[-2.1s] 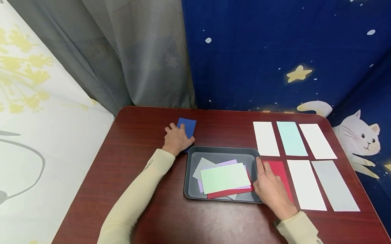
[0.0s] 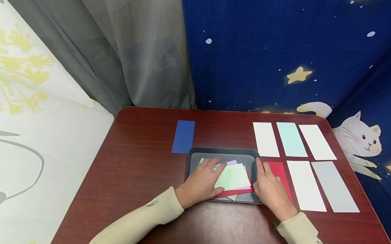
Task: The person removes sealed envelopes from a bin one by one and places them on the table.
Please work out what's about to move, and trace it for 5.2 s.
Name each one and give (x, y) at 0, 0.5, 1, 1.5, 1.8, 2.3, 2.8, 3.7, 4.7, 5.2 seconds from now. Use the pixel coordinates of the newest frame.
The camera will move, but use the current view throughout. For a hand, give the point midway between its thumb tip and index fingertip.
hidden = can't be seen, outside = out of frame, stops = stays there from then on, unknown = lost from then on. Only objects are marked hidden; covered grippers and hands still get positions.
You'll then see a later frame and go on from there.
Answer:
light green envelope: (226, 178) (226, 178) (226, 179) (226, 179) (226, 179) (226, 177) (225, 173) (220, 163) (203, 147) (195, 139)
left hand: (221, 176) (221, 181) (220, 182) (219, 183) (220, 182) (220, 179) (219, 176) (212, 167) (196, 152) (188, 145)

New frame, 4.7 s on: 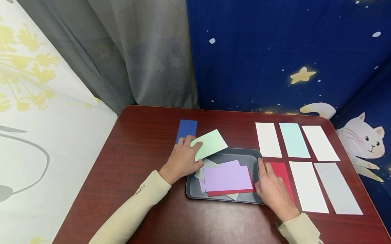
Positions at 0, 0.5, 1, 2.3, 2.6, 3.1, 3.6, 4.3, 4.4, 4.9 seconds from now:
light green envelope: (205, 146) (197, 138) (187, 132) (167, 131) (165, 131) stops
left hand: (198, 151) (190, 144) (181, 139) (164, 134) (160, 134) (161, 134) (175, 136) (209, 162) (214, 169) (223, 183)

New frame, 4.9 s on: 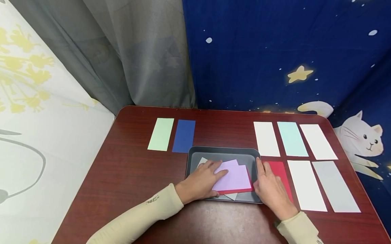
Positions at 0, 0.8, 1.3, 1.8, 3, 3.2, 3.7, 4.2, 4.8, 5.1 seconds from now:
lavender envelope: (227, 178) (227, 177) (226, 175) (223, 172) (213, 156) (210, 150) (204, 144) (193, 138) (180, 134) (172, 133)
left hand: (221, 183) (220, 183) (218, 180) (215, 177) (204, 161) (201, 158) (195, 152) (185, 146) (173, 142) (167, 141)

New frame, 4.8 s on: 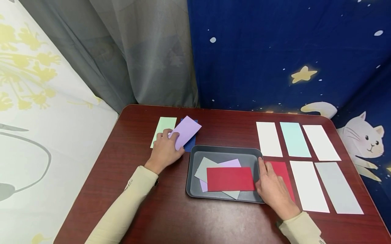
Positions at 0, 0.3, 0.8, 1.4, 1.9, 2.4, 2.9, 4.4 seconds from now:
lavender envelope: (183, 134) (175, 132) (163, 130) (147, 129) (144, 129) stops
left hand: (176, 141) (169, 139) (158, 137) (144, 134) (140, 134) (142, 134) (163, 135) (223, 180)

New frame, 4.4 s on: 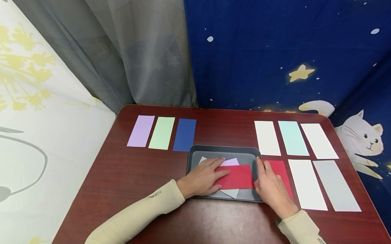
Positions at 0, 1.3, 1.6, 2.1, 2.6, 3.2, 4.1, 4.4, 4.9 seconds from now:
red envelope: (229, 177) (229, 175) (223, 169) (211, 160) (201, 159) (187, 161) (177, 171) (176, 173) (176, 176)
left hand: (222, 180) (222, 179) (217, 174) (204, 168) (194, 166) (183, 166) (175, 174) (174, 175) (175, 178)

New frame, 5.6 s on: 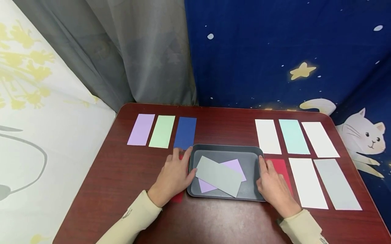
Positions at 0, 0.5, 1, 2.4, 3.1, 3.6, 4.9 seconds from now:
gray envelope: (218, 176) (218, 176) (221, 178) (222, 175) (220, 171) (212, 168) (202, 164)
left hand: (190, 159) (214, 172) (218, 180) (216, 178) (214, 174) (208, 173) (197, 168)

